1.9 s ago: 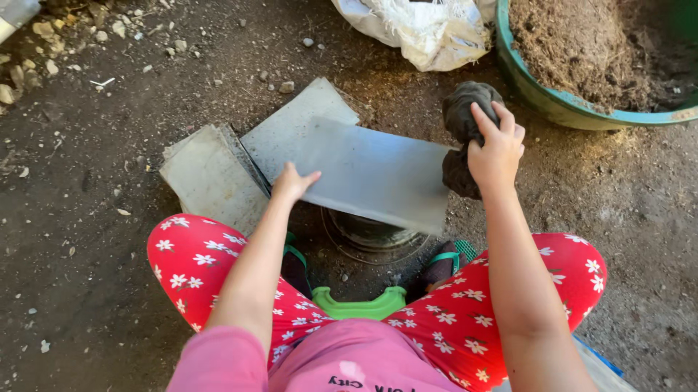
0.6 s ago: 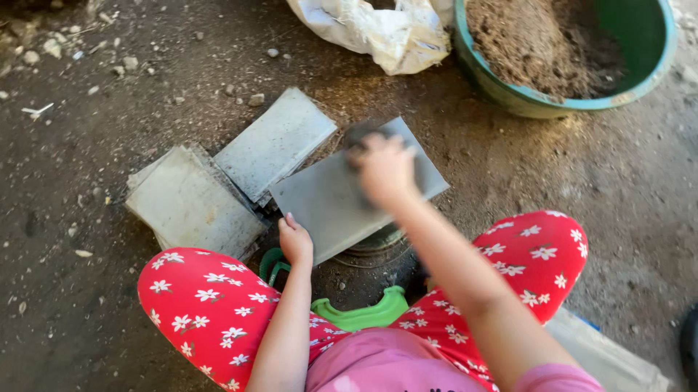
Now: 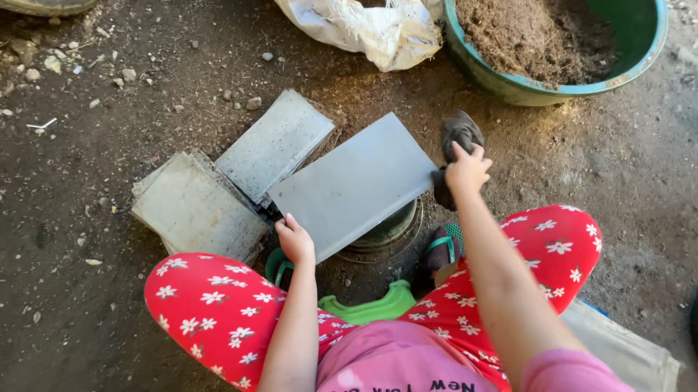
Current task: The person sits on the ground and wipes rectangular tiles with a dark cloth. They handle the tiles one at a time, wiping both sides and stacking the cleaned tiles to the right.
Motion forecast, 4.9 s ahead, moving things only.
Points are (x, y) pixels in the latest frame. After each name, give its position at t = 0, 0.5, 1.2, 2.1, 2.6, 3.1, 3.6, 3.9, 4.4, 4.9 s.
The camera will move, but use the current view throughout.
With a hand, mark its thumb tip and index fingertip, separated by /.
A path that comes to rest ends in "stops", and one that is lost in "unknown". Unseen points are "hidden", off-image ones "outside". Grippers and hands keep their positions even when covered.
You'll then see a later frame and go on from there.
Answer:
dark cloth: (456, 152) (381, 67) (466, 151) (443, 146) (326, 187) (425, 121) (346, 177) (426, 150) (466, 122) (427, 100)
gray rectangular tile: (352, 187) (338, 163) (337, 163) (361, 191) (366, 188) (356, 190) (365, 184) (355, 189) (360, 182) (360, 182)
left hand: (286, 212)/(286, 218) (268, 158)/(267, 151) (259, 176)/(259, 173) (292, 226)/(285, 207) (294, 205)/(302, 200) (299, 218)/(307, 215) (300, 212)/(308, 209) (302, 208)/(311, 207) (373, 271)/(372, 272) (419, 86)/(441, 93)
right hand: (456, 165)/(453, 143) (410, 98)/(383, 67) (484, 129)/(472, 112) (459, 154)/(448, 133) (304, 214)/(290, 200) (415, 135)/(403, 124) (337, 202)/(323, 192) (417, 172)/(406, 159) (486, 119)/(478, 91) (449, 138)/(435, 105)

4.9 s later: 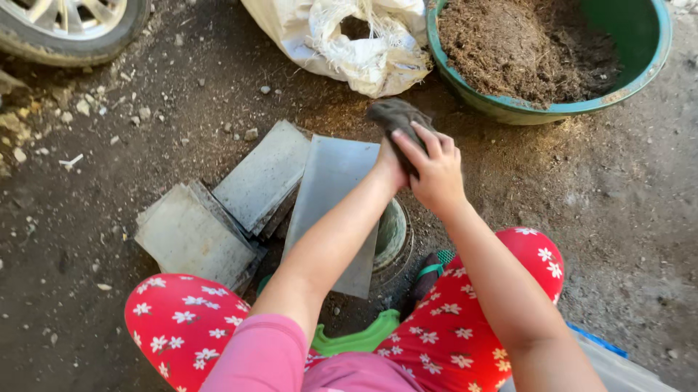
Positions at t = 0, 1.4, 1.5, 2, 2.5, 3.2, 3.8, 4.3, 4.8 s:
dark cloth: (401, 128) (348, 161) (317, 209) (426, 148) (321, 216) (436, 153) (330, 144) (414, 156) (332, 200)
gray rectangular tile: (333, 207) (341, 219) (346, 217) (348, 220) (346, 212) (336, 212) (309, 188) (313, 173) (298, 105)
left hand: (397, 114)/(423, 119) (268, 223)/(270, 230) (272, 229)/(274, 236) (279, 238)/(279, 246) (274, 233)/(274, 240) (270, 215)/(271, 212) (253, 220)/(252, 217) (249, 217)/(253, 218) (262, 206)/(263, 199)
right hand: (420, 167)/(399, 136) (336, 187)/(323, 173) (298, 226)/(283, 208) (405, 151)/(403, 143) (302, 241)/(290, 223) (441, 157)/(436, 129) (338, 166)/(316, 147) (436, 137)/(427, 128) (349, 179)/(348, 153)

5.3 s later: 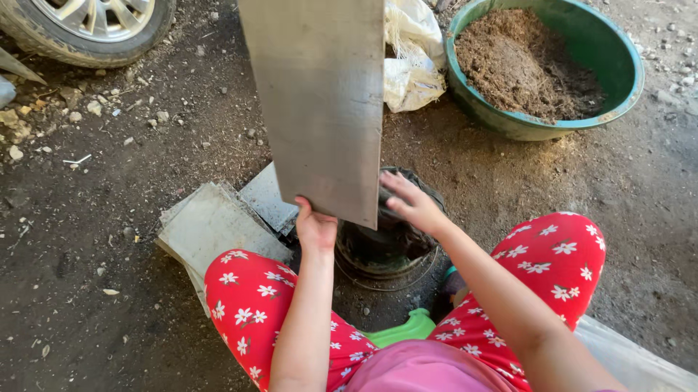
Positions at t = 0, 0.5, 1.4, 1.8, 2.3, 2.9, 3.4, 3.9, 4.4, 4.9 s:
dark cloth: (401, 212) (396, 207) (396, 207) (396, 207) (396, 207) (396, 207) (396, 207) (396, 207) (396, 200) (435, 161)
gray rectangular tile: (322, 98) (571, 139) outside (641, 371) stops
gray rectangular tile: (216, 231) (216, 231) (216, 231) (216, 231) (216, 231) (220, 242) (189, 231) (274, 173) (252, 173) (375, 196)
left hand: (296, 198)/(308, 184) (324, 188)/(334, 179) (300, 199)/(305, 193) (287, 211)/(286, 202) (286, 248)/(278, 248) (271, 251)/(285, 249) (220, 243)/(209, 249) (267, 214)/(258, 219) (242, 220)/(240, 215) (333, 239)/(334, 236)
right hand: (380, 208)/(375, 181) (575, 226)/(567, 210) outside (620, 362)/(670, 373) (385, 215)/(381, 194) (378, 219)/(375, 203) (375, 218)/(371, 202) (374, 218)/(370, 203) (402, 224)/(385, 206) (449, 161)/(441, 138)

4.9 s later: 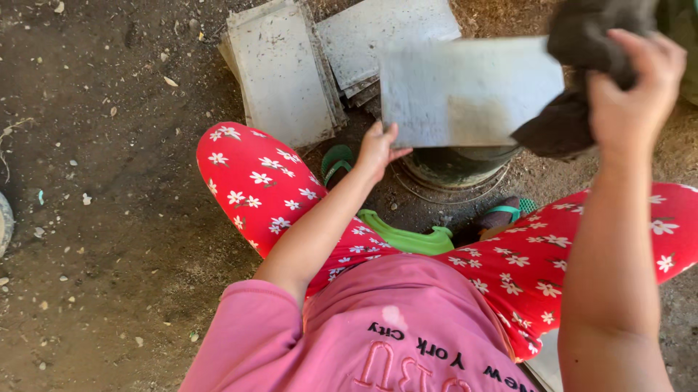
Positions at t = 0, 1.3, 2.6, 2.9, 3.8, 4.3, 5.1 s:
dark cloth: (583, 76) (481, 106) stops
gray rectangular tile: (471, 93) (489, 106) stops
left hand: (395, 124)/(397, 121) (318, 59)/(310, 17) (342, 58)/(334, 22) (352, 46)/(345, 7) unknown
right hand: (597, 86)/(612, 46) (344, 205)/(332, 200) (341, 169)/(339, 173) (341, 188)/(345, 186) (388, 184)/(390, 177) (389, 178)/(390, 167) (439, 119)/(436, 106)

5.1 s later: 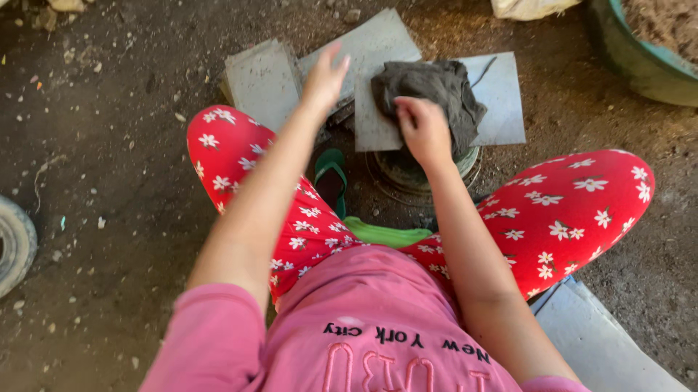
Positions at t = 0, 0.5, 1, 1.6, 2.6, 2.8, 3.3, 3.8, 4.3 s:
dark cloth: (431, 96) (384, 110) (580, 59) (487, 69) (574, 75) (575, 72) (524, 18) (564, 58) (530, 67)
gray rectangular tile: (442, 101) (438, 117) (430, 124) (424, 123) (427, 110) (437, 98) (437, 98) (419, 120) (414, 126)
left hand: (353, 62)/(341, 48) (364, 133)/(365, 131) (362, 136)/(364, 138) (362, 130)/(365, 131) (399, 180)/(396, 184) (438, 196)/(437, 197) (510, 12)/(542, 26) (429, 76)/(428, 30) (389, 101)/(353, 68)
right hand: (397, 118)/(394, 108) (379, 137)/(372, 118) (554, 65)/(559, 44) (466, 88)/(457, 72) (589, 80)/(596, 55) (596, 70)/(608, 41) (525, 72)/(523, 35) (559, 78)/(572, 43) (532, 82)/(537, 51)

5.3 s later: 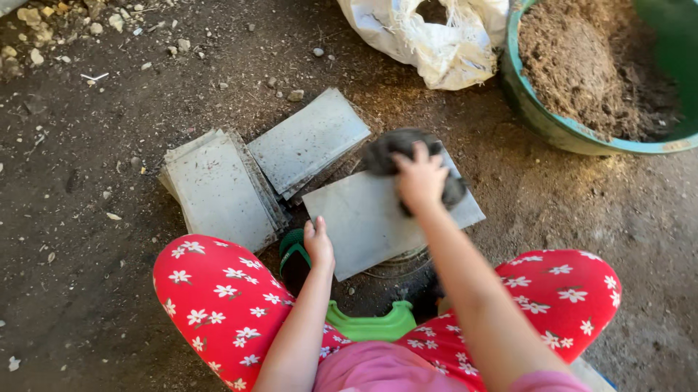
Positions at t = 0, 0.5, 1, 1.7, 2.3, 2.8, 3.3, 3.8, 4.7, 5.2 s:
dark cloth: (409, 163) (413, 137) (459, 168) (353, 115) (493, 163) (444, 219) (442, 228) (504, 176) (446, 162) (357, 183)
gray rectangular tile: (387, 212) (381, 209) (371, 199) (398, 160) (388, 167) (379, 162) (417, 191) (359, 181) (374, 207) (393, 196)
left hand: (319, 215)/(323, 219) (315, 210)/(316, 215) (307, 211)/(308, 214) (312, 158)/(305, 157) (299, 162)/(295, 162) (290, 162)/(293, 163) (328, 193)/(338, 184) (301, 216)/(298, 199) (310, 225)/(311, 222) (317, 214)/(315, 213)
right hand: (406, 175)/(395, 160) (415, 165)/(399, 150) (453, 192)/(449, 175) (372, 147)/(351, 119) (514, 160)/(515, 137) (452, 192)/(452, 178) (454, 180)/(455, 166) (518, 176)/(525, 153) (437, 182)/(431, 166) (354, 205)/(344, 190)

